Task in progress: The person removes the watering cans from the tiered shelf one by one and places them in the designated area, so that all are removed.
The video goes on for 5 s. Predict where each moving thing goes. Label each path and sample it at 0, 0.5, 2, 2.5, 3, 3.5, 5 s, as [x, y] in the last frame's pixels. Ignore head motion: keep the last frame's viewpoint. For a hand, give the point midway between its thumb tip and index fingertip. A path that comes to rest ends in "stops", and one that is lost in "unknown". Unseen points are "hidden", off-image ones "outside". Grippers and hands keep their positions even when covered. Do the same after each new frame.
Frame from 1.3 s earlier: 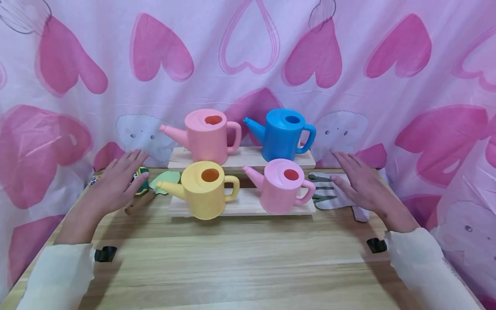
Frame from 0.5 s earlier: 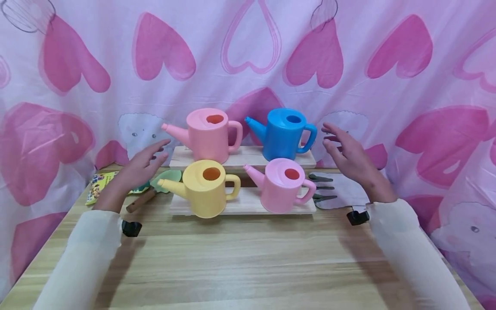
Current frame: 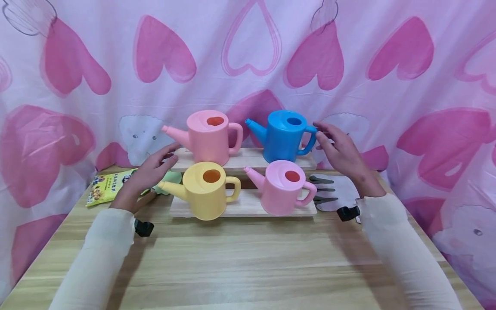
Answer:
blue watering can: [284, 136] [284, 136] [290, 126] [288, 127] [265, 167] [240, 208] [195, 241]
right hand: [316, 129] [314, 131] [323, 119] [323, 123] [305, 163] [277, 204] [226, 244]

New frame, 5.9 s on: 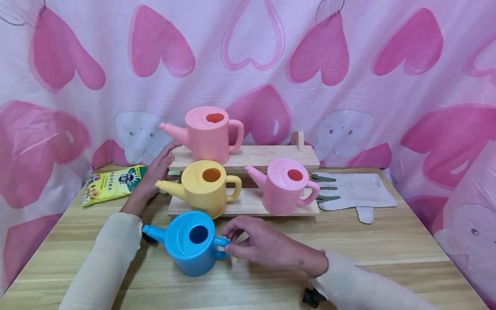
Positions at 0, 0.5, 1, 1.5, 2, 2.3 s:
right hand: [224, 245] [238, 181] [236, 130] [233, 121] [232, 123] [232, 125]

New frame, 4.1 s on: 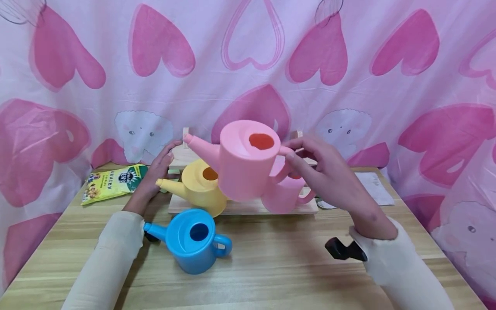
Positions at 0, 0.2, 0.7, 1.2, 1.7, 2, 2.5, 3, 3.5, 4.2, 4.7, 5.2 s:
salmon pink watering can: [247, 161] [256, 176] [272, 210] [269, 226] [264, 230] stops
light pink watering can: [284, 193] [284, 193] [284, 193] [284, 193] [284, 193] [284, 193] [284, 193] [284, 193] [284, 193] [285, 184] [286, 184] [301, 187]
right hand: [282, 156] [291, 174] [309, 211] [299, 229] [292, 232] [291, 232] [290, 231] [304, 212] [319, 185] [314, 185] [314, 186] [333, 188]

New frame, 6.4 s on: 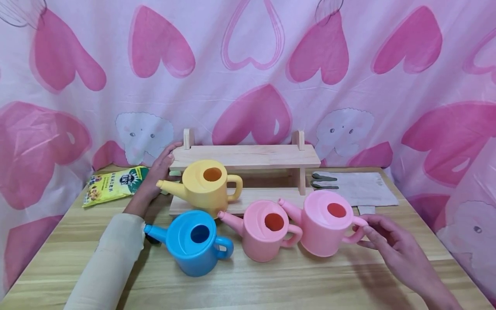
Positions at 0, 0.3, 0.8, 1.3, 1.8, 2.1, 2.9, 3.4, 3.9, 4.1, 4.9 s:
light pink watering can: [325, 223] [320, 224] [317, 227] stops
right hand: [361, 226] [354, 228] [351, 233] [348, 239] [347, 241] [346, 241] [336, 198] [298, 187] [256, 184] [244, 179] [228, 181]

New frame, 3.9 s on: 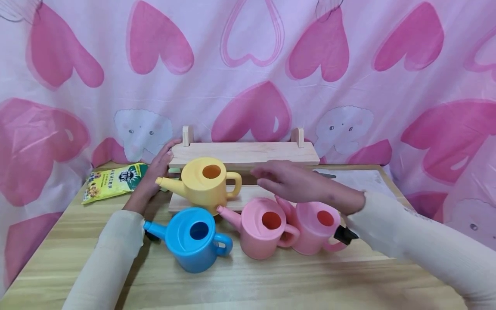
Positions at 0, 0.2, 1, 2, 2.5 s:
yellow watering can: [205, 184] [205, 184] [205, 184] [206, 183] [210, 169]
right hand: [255, 182] [243, 177] [227, 178] [227, 178] [235, 162]

